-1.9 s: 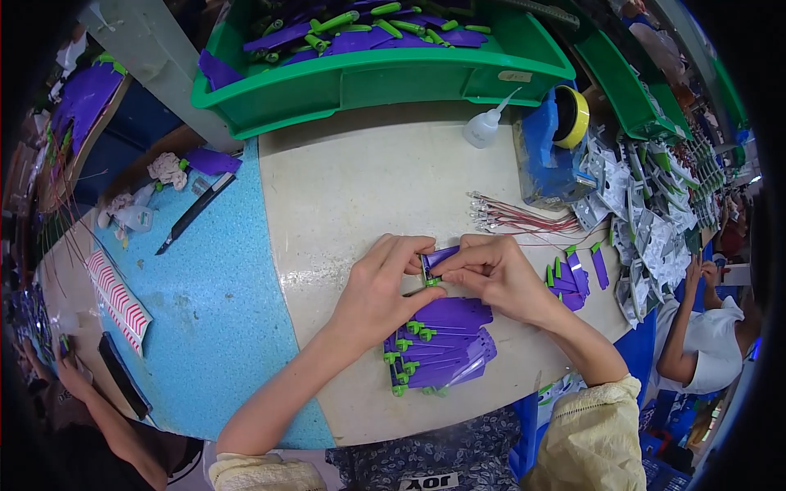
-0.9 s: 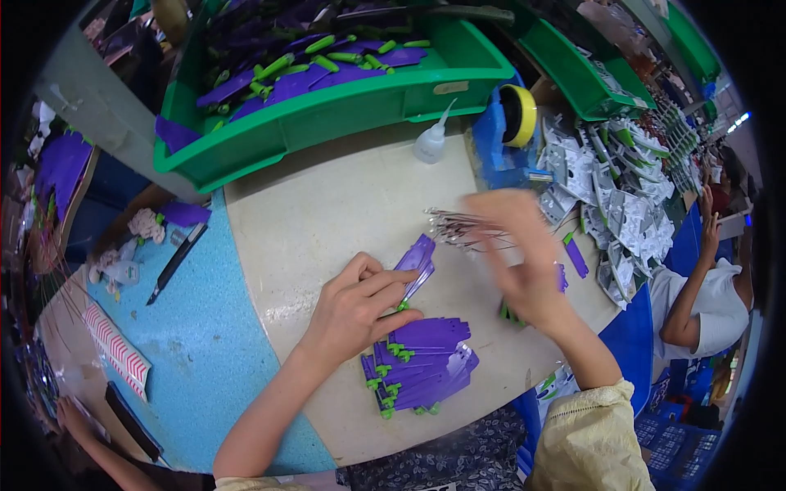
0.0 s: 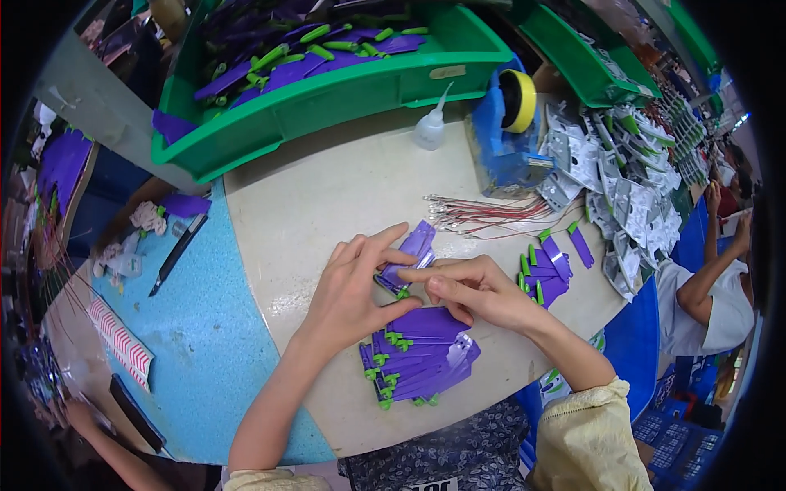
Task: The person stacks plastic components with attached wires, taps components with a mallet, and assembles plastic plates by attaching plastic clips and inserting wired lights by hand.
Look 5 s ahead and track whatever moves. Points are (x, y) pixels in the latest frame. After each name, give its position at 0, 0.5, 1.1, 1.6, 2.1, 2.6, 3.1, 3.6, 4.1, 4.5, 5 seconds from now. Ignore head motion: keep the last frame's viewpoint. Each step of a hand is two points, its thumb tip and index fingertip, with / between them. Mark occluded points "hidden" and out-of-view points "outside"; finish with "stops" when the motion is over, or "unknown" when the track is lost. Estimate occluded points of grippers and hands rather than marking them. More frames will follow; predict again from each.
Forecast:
purple plastic plate with green clip: (411, 252) (405, 251) (388, 235) stops
purple plastic plate with green clip: (427, 322) (427, 322) (419, 291) (421, 299) (410, 297) (383, 302) (356, 306) (330, 310) (433, 308) (408, 281) (397, 283)
left hand: (410, 302)/(403, 225) (396, 295)/(400, 271) (405, 308)/(407, 285) (395, 322)/(396, 297) (390, 327)/(346, 258) (173, 291)/(163, 284) (174, 287)/(152, 265) (301, 338)/(246, 250) (411, 320)/(408, 276) (401, 302)/(395, 251) (405, 305)/(390, 242)
right hand: (427, 286)/(404, 278) (473, 225)/(472, 214) (471, 232)/(476, 225) (648, 264)/(675, 253) (666, 287)/(683, 277) (578, 302)/(604, 277) (564, 314)/(589, 294) (558, 302)/(571, 278) (454, 237)/(457, 233) (423, 280)/(419, 266) (411, 288)/(407, 282)

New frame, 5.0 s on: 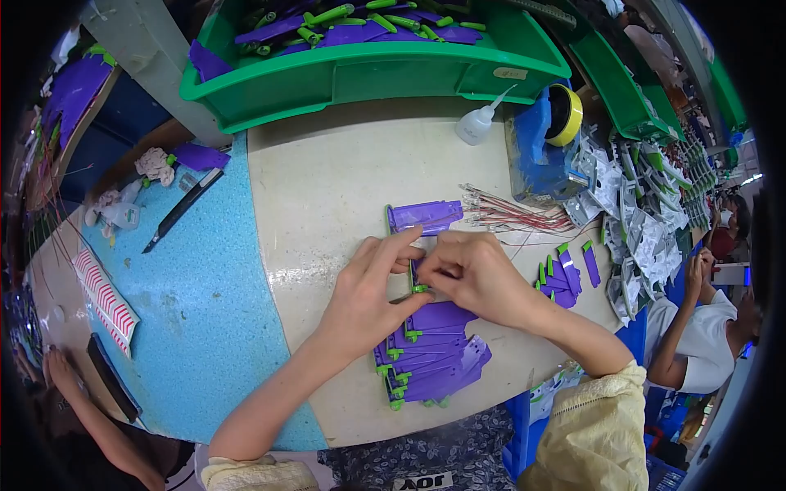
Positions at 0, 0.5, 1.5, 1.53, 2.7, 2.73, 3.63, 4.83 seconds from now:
purple plastic plate with green clip: (424, 273) (428, 268) (468, 252) (463, 251) (436, 234) stops
purple plastic plate with green clip: (440, 317) (440, 317) (440, 317) (440, 317) (440, 317) (451, 310) (430, 280) (446, 254)
left hand: (422, 297)/(421, 229) (423, 297)/(416, 261) (423, 302)/(401, 287) (422, 303)/(398, 288) (415, 313)/(427, 288) (416, 326)/(429, 304) (424, 299)/(418, 251) (433, 305)/(415, 289)
right hand: (432, 280)/(428, 273) (438, 289)/(426, 283) (574, 169)/(572, 187) (575, 176)/(574, 195) (506, 239)/(507, 234) (504, 239)/(504, 233) (424, 275)/(424, 267) (466, 252)/(470, 236)

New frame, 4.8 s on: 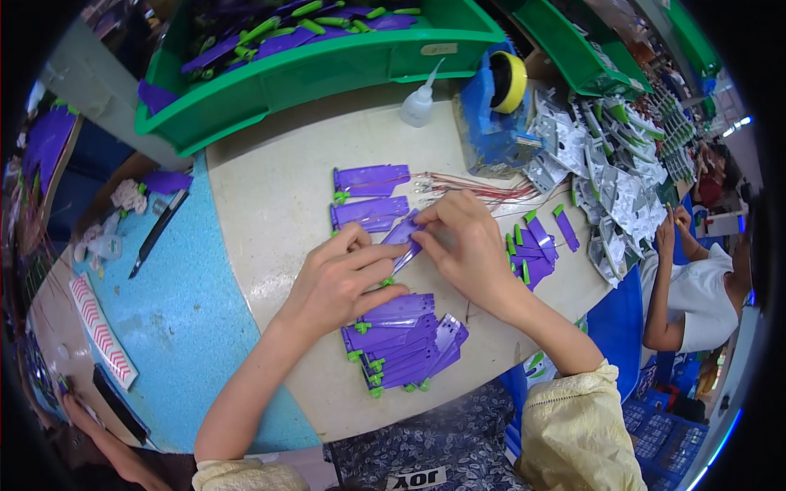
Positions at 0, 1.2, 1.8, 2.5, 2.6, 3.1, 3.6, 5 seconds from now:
purple plastic plate with green clip: (400, 239) (396, 240) (377, 263) (374, 211) stops
purple plastic plate with green clip: (398, 308) (398, 308) (398, 308) (383, 264) (386, 265) (399, 264) (403, 263) (398, 250)
left hand: (399, 291)/(377, 278) (392, 289)/(385, 266) (396, 291)/(377, 244) (372, 291)/(372, 248) (386, 292)/(382, 237) (394, 289)/(380, 247) (394, 287)/(378, 254) (391, 296)/(372, 280)
right hand: (425, 234)/(425, 218) (406, 279)/(390, 263) (392, 279)/(397, 276) (405, 262)/(404, 251) (398, 278)/(396, 266) (405, 271)/(403, 266) (399, 268)/(399, 262) (419, 258)/(419, 258)

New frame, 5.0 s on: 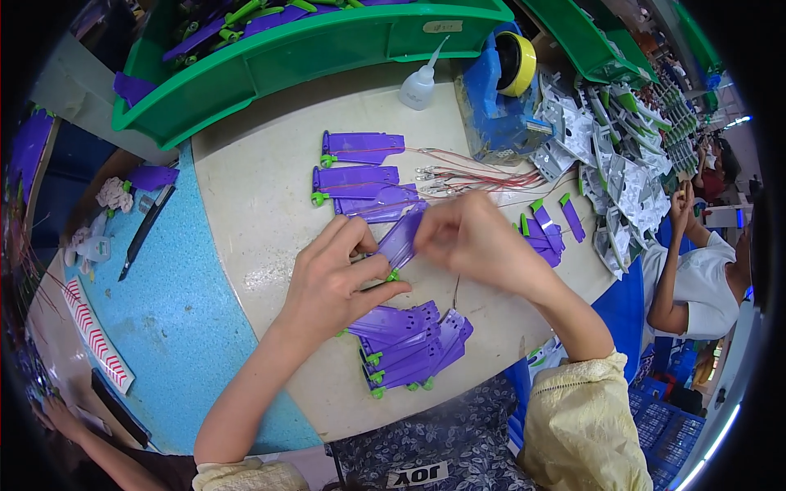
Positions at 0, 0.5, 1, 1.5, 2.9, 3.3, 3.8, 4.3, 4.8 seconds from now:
purple plastic plate with green clip: (403, 239) (407, 232) (394, 234) (407, 232) (348, 211) stops
purple plastic plate with green clip: (378, 323) (378, 323) (378, 323) (378, 323) (396, 266) (399, 244) (393, 238) (394, 241) (398, 241)
left hand: (395, 288)/(375, 272) (399, 291)/(373, 275) (390, 287)/(388, 246) (396, 283)/(396, 258) (397, 293)/(381, 252) (399, 291)/(381, 276) (394, 290)/(380, 275) (392, 288)/(381, 261) (403, 288)/(395, 217)
right hand: (425, 248)/(424, 248) (549, 107)/(556, 114) (476, 208)/(480, 221) (425, 258)/(413, 240) (403, 293)/(394, 285) (409, 252)/(413, 242) (530, 131)/(532, 124) (523, 144)/(525, 161) (409, 281)/(385, 272)

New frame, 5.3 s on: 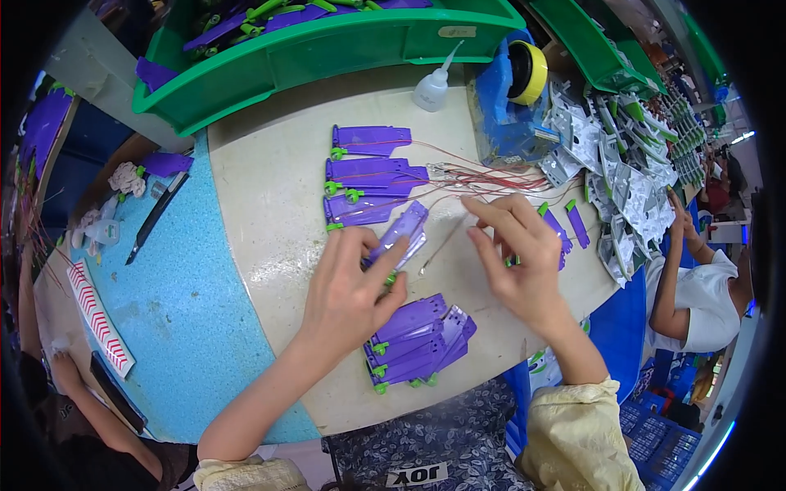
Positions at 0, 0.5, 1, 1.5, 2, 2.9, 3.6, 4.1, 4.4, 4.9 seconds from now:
purple plastic plate with green clip: (399, 236) (397, 212) stops
purple plastic plate with green clip: (408, 317) (397, 263) (412, 271) (416, 255) (422, 251) (419, 244) (417, 245) (394, 268) (385, 243) (393, 227)
purple plastic plate with green clip: hidden (404, 330) (404, 330) (404, 330) (404, 330) (404, 330) (404, 330) (404, 330) (404, 330) (396, 276)
thin red wire with LED: (452, 231) (484, 255) (466, 284) (444, 243) (461, 223) (450, 224) (451, 222) (441, 220) (436, 219) (437, 215)
left hand: (393, 274)/(400, 246) (380, 305)/(385, 274) (409, 298)/(399, 248) (410, 303)/(393, 280) (411, 303)/(392, 288) (412, 296)/(408, 265) (410, 292)/(405, 271) (411, 292)/(397, 245) (369, 270)/(361, 244) (378, 310)/(385, 281)
right hand: (479, 232)/(470, 203) (450, 265)/(452, 253) (417, 297)/(406, 287) (432, 255)/(441, 255) (538, 118)/(542, 134) (424, 277)/(409, 260) (432, 273)/(418, 259) (413, 266)/(416, 266) (461, 162)/(462, 164) (443, 259)/(447, 247)

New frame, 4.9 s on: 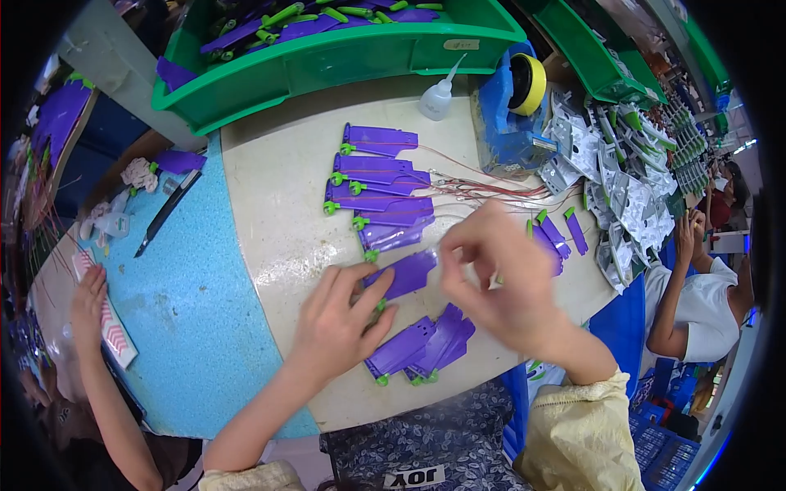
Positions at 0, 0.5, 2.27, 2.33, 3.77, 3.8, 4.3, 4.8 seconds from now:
purple plastic plate with green clip: (400, 276) (412, 276) (417, 258) (417, 259) (423, 261) (419, 263) (409, 250) (409, 250)
purple plastic plate with green clip: (400, 346) (400, 346) (400, 346) (400, 346) (400, 346) (400, 346) (400, 346) (411, 278)
thin red wire with LED: (461, 254) (448, 281) (451, 242) (454, 243) (445, 234) (439, 237) (452, 238) (452, 238)
left hand: (382, 310)/(390, 281) (405, 297)/(399, 254) (415, 303)/(418, 247) (418, 302)/(420, 240) (413, 298)/(412, 253) (415, 298)/(408, 247) (393, 298)/(387, 269) (391, 312)/(403, 283)
right hand: (446, 259)/(450, 247) (414, 278)/(413, 271) (495, 233)/(488, 238) (461, 277)/(448, 272) (447, 234)/(456, 226) (440, 247)/(450, 240) (447, 199)/(454, 202) (535, 205)/(530, 209)

